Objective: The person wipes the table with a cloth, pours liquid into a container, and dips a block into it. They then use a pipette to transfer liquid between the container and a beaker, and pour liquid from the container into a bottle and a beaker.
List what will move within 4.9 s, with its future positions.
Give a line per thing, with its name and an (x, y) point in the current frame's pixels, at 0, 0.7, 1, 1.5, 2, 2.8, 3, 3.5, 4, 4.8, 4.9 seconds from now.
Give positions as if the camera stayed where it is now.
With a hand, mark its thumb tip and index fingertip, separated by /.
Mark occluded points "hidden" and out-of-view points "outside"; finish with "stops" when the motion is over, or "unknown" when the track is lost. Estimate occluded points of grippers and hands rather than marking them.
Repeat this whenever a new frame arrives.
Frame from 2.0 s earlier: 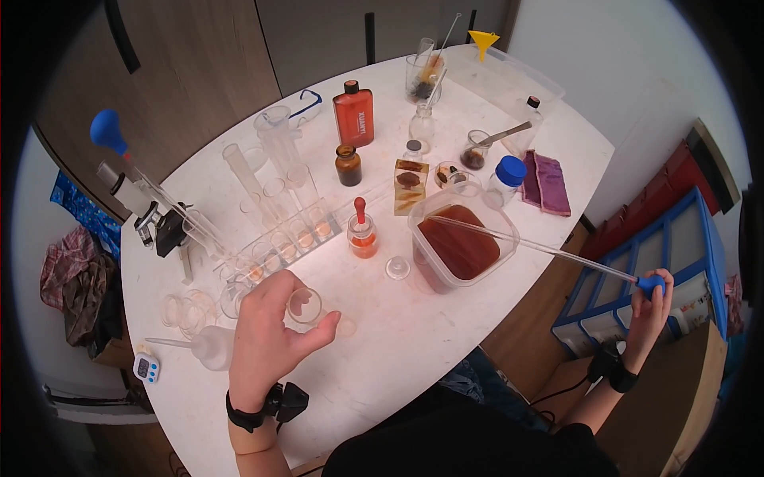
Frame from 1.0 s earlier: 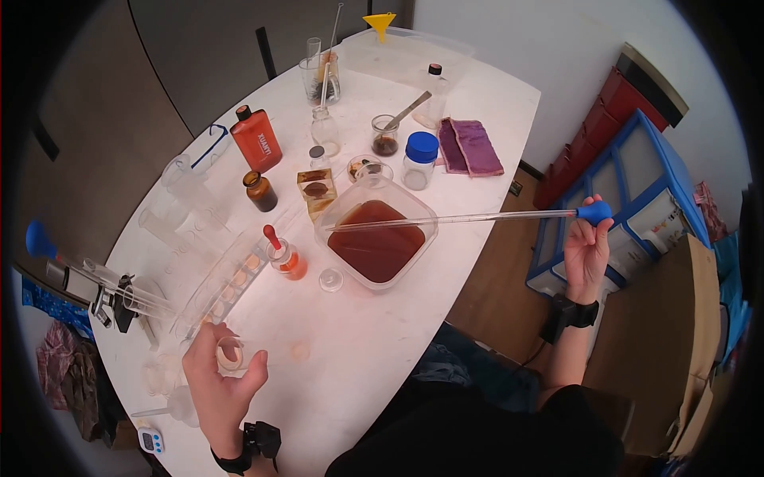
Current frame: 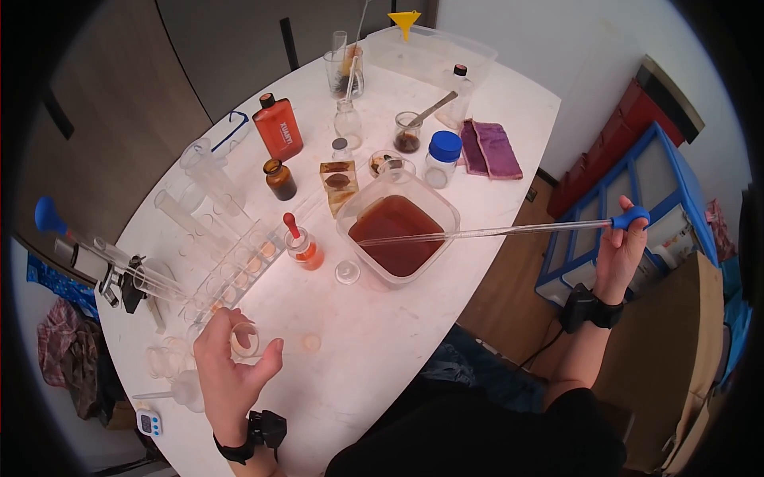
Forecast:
long glass pipette with blue bulb: (511, 230) (513, 212) (515, 207) (516, 206) (519, 199) (519, 196) (520, 196) (518, 192) stops
right hand: (646, 222)/(626, 200) (631, 187)/(601, 165) (627, 181)/(600, 161) (621, 175)/(593, 148) (612, 161)/(593, 141) (612, 162)/(590, 135) (613, 162)/(590, 133) (614, 158)/(587, 126) stops

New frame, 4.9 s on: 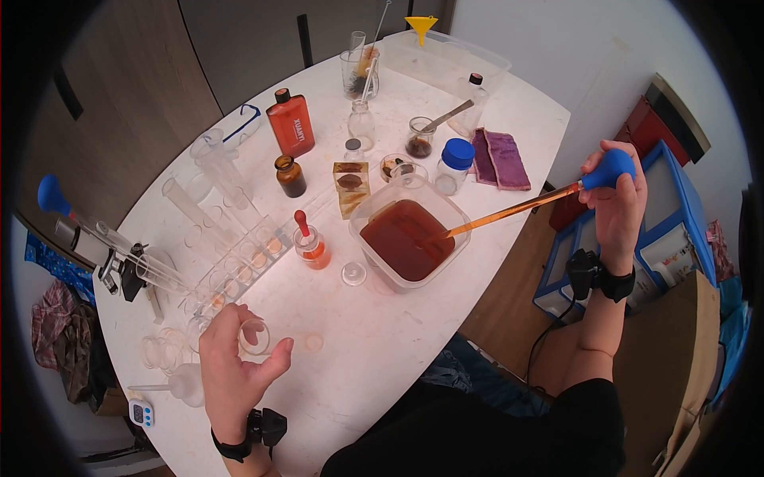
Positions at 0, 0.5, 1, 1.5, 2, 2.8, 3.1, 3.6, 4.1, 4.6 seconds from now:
long glass pipette with blue bulb: (531, 203) (532, 204) (550, 190) (561, 170) (551, 162) (501, 164) (393, 137) (242, 238) (230, 264) (229, 264)
clear glass test tube: (254, 336) (255, 336) (260, 336) (306, 270) (384, 218) (351, 264) (304, 275) (300, 274) stops
left hand: (287, 344)/(251, 331) (288, 343)/(252, 332) (292, 344)/(261, 325) (334, 292)/(303, 279) (407, 238)/(359, 219) (384, 295)/(333, 263) (338, 300)/(302, 274) (323, 288)/(298, 268) stops
right hand: (626, 174)/(600, 141) (626, 174)/(602, 143) (661, 159)/(630, 132) (694, 159)/(672, 131) (690, 167)/(672, 144) (684, 78)/(640, 44) unknown

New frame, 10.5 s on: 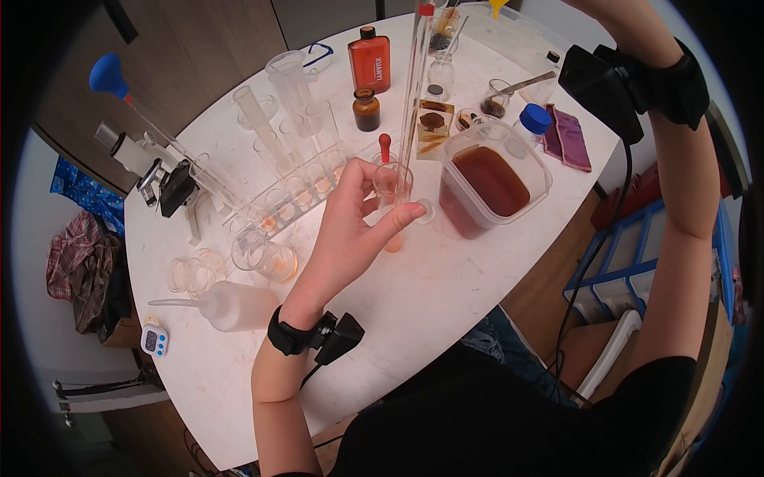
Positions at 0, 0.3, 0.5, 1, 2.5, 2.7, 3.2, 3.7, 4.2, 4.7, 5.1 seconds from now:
long glass pipette with blue bulb: (414, 87) (412, 91) (411, 89) (414, 89) (446, 73) (439, 72) (442, 71) (459, 58) (498, 52) (518, 50) (593, 72)

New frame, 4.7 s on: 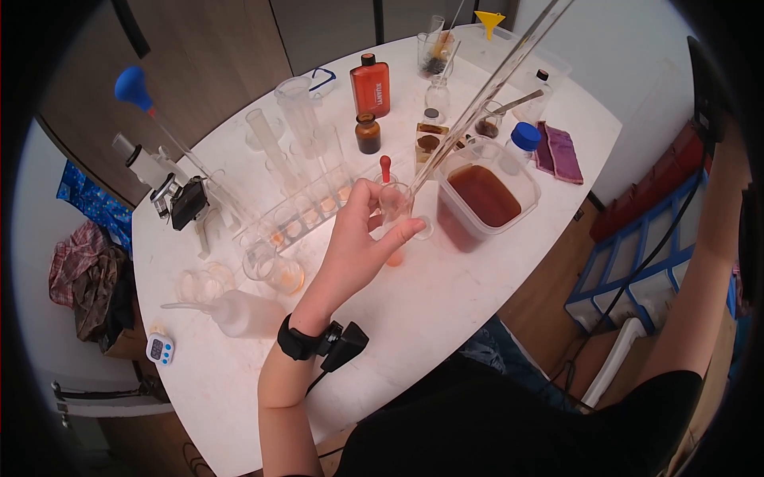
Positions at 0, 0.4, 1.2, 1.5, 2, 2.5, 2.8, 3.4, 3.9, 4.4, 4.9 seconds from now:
long glass pipette with blue bulb: (501, 74) (574, 87) (575, 107) (575, 108) (570, 105) (567, 96) (575, 86) (575, 68) (594, 54) (533, 57) (536, 56)
clear glass test tube: (395, 204) (397, 207) (394, 205) (393, 205) (395, 205) (392, 206) (390, 207) (394, 204) (428, 191) (435, 186) (422, 192)
left hand: (421, 224)/(393, 203) (423, 225)/(398, 204) (417, 224)/(395, 204) (418, 223)/(393, 205) (417, 223)/(394, 204) (415, 225)/(393, 205) (414, 223)/(393, 203) (418, 220)/(395, 200) (460, 200)/(432, 185) (468, 199)/(433, 184) (449, 202)/(420, 185)

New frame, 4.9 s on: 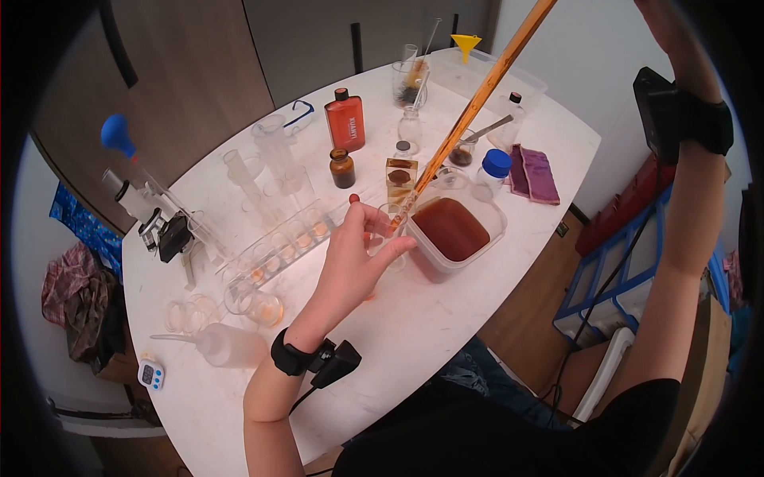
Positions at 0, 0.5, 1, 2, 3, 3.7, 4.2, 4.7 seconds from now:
long glass pipette with blue bulb: (483, 93) (384, 136) (368, 166) (376, 164) (380, 154) (372, 156) (368, 157) (471, 129)
clear glass test tube: (386, 230) (368, 243) stops
left hand: (411, 239)/(384, 224) (392, 262)/(365, 242) (397, 268)/(369, 247) (397, 267)/(371, 245) (396, 267)/(372, 244) (397, 267)/(365, 247) (396, 267)/(366, 248) unknown

